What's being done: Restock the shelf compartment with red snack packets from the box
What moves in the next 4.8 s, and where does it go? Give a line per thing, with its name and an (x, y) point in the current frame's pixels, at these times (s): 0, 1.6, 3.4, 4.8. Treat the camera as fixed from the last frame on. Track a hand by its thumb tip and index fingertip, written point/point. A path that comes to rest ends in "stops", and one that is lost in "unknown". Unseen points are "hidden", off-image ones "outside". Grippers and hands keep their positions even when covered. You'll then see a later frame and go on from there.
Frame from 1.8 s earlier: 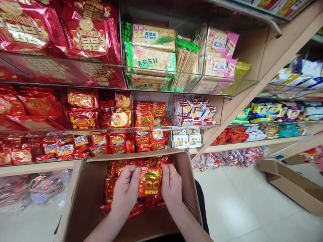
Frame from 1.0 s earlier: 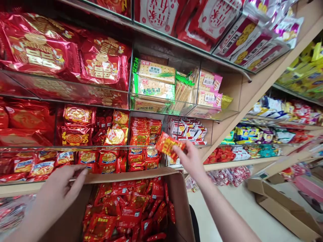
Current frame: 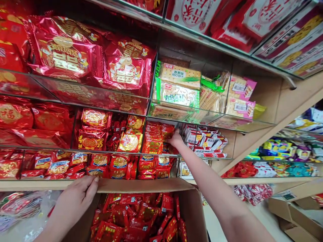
red and gold snack packet: hidden (153, 223) (150, 211) (158, 207)
left hand: (99, 181)/(96, 188) (148, 232)/(147, 222) (152, 217)/(142, 193) (146, 195)/(146, 195)
right hand: (166, 141)/(176, 130) (169, 219)/(168, 218) (175, 217)/(170, 210) (178, 205)/(168, 203)

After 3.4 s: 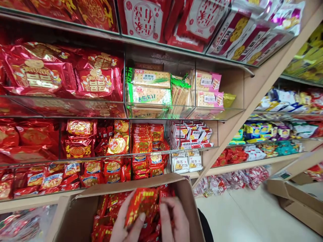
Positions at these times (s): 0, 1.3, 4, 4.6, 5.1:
red and gold snack packet: (141, 206) (147, 200) hidden hidden hidden
red and gold snack packet: hidden hidden (139, 223) (148, 214) (145, 199)
left hand: (142, 211)/(134, 191) (135, 191)/(136, 192) (133, 227)/(133, 210) (139, 199)/(138, 204) (137, 208)/(137, 193)
right hand: (160, 206)/(157, 201) (164, 195)/(157, 196) (153, 230)/(147, 228) (162, 198)/(157, 209) (149, 220)/(148, 204)

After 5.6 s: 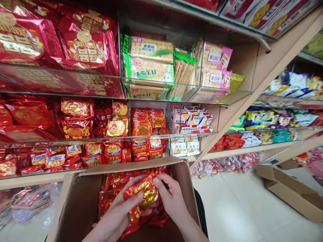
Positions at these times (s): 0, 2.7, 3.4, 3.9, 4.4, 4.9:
red and gold snack packet: hidden (136, 207) (145, 201) (138, 202) (170, 135) hidden
right hand: (156, 179)/(153, 185) (144, 216)/(141, 200) (153, 180)/(157, 190) (156, 184)/(153, 192) (174, 139)/(176, 135) (162, 118)/(164, 116)

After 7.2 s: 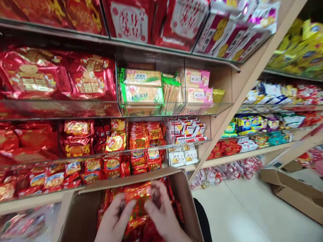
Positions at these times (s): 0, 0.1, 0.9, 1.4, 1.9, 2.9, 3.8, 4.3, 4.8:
red and gold snack packet: (138, 200) (144, 204) (143, 198) (139, 193) (143, 208) hidden hidden hidden hidden
left hand: (134, 206)/(132, 207) (141, 201)/(140, 202) (132, 201)/(131, 191) (124, 176)/(127, 175) (143, 211)/(142, 195) (91, 191)/(89, 192) (93, 190)/(91, 191) (92, 191)/(89, 192) (92, 190)/(88, 191)
right hand: (146, 204)/(148, 190) (149, 189)/(148, 188) (155, 182)/(157, 190) (155, 175)/(154, 185) (146, 200)/(150, 200) (158, 127)/(161, 125) (149, 144)/(149, 139) (151, 145)/(152, 142) (139, 213)/(141, 212)

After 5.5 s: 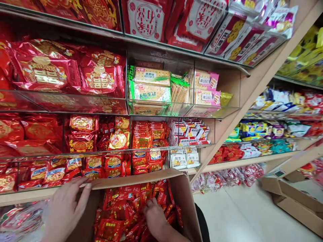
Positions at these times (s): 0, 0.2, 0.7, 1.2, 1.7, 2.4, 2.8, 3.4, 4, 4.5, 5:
red and gold snack packet: hidden (137, 210) (142, 211) (142, 205) (136, 219) hidden hidden hidden hidden hidden hidden
red and gold snack packet: hidden hidden hidden hidden hidden hidden hidden hidden (151, 207) (151, 203) (144, 212)
left hand: (91, 189)/(89, 183) (115, 219)/(117, 199) (135, 195)/(139, 192) (133, 198)/(132, 191) (126, 208)/(127, 213) (92, 191)/(89, 183) (93, 191)/(89, 182) (93, 192)/(89, 182) (94, 192)/(89, 183) (117, 212)/(114, 196) unknown
right hand: (149, 211)/(144, 215) (147, 208)/(145, 212) (152, 190)/(155, 202) (154, 192)/(149, 200) (147, 213)/(144, 205) (161, 134)/(164, 131) (159, 136)/(164, 128) (162, 202)/(154, 188) (152, 213)/(151, 203) (159, 197)/(157, 197) (152, 204)/(150, 204)

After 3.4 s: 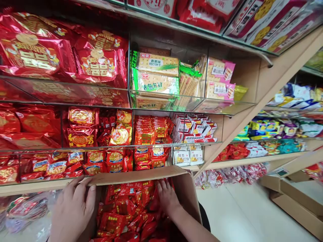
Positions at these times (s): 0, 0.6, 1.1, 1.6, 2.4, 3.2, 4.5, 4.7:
red and gold snack packet: hidden (153, 204) (153, 201) (146, 209) (149, 205) (143, 191) hidden hidden
left hand: (93, 189)/(90, 179) (94, 189)/(89, 179) (118, 210)/(115, 194) unknown
right hand: (163, 199)/(156, 185) (154, 210)/(153, 200) (161, 196)/(159, 195) (154, 202)/(152, 201) (166, 188)/(161, 196) (154, 200)/(158, 186) (163, 132)/(166, 128) (163, 134)/(168, 126)

